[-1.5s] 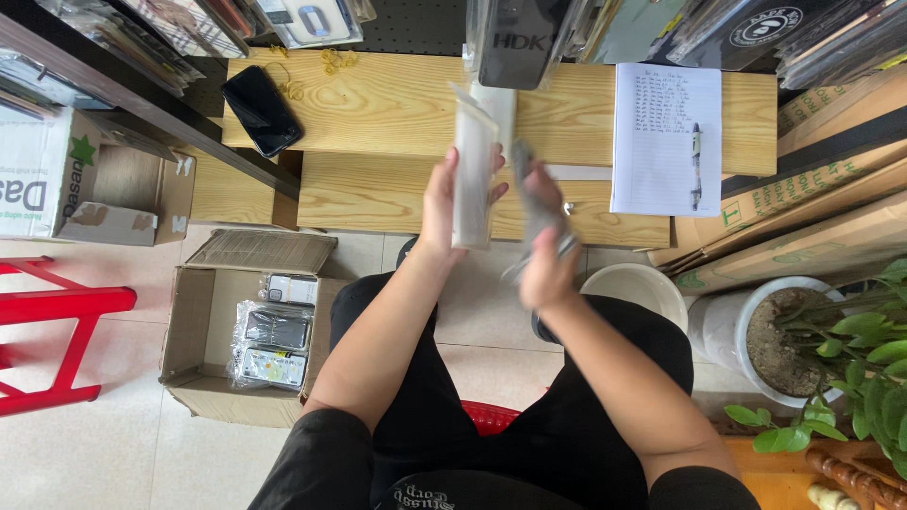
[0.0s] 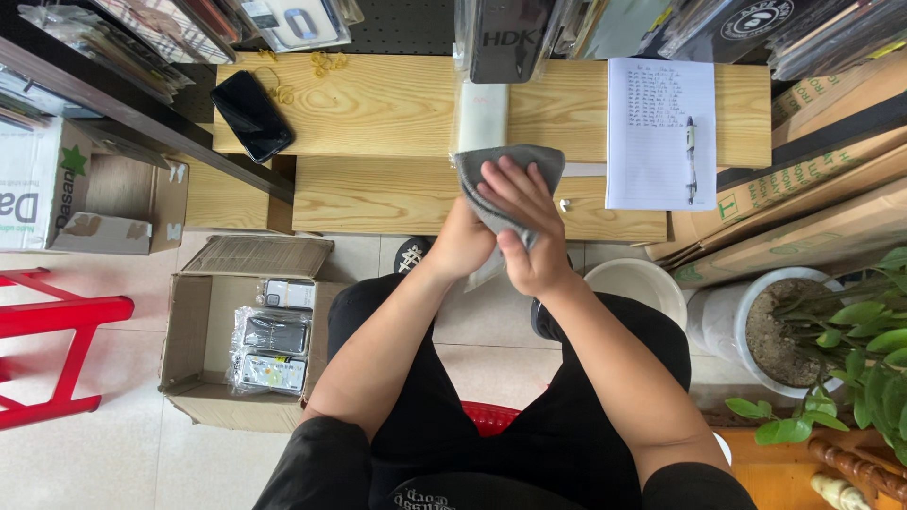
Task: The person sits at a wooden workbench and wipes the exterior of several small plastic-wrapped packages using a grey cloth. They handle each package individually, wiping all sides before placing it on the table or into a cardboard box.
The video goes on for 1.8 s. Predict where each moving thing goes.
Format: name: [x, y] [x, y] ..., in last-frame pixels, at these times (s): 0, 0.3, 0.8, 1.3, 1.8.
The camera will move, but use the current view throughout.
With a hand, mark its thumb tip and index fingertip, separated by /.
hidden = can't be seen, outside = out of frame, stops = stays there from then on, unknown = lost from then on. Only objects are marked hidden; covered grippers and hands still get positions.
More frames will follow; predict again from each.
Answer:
grey cloth: [510, 184] [546, 191] [484, 226] [553, 182] [557, 200]
clear plastic-wrapped white package: [486, 262] [491, 219] [444, 159] [496, 208] [505, 190]
left hand: [517, 218]/[547, 196] [494, 224]/[498, 189] [440, 149]/[443, 149] [514, 199]/[515, 176] [494, 184]/[461, 154]
right hand: [501, 240]/[477, 193] [560, 166]/[525, 187] [506, 287]/[471, 231] [568, 202]/[548, 152] [580, 164]/[562, 174]

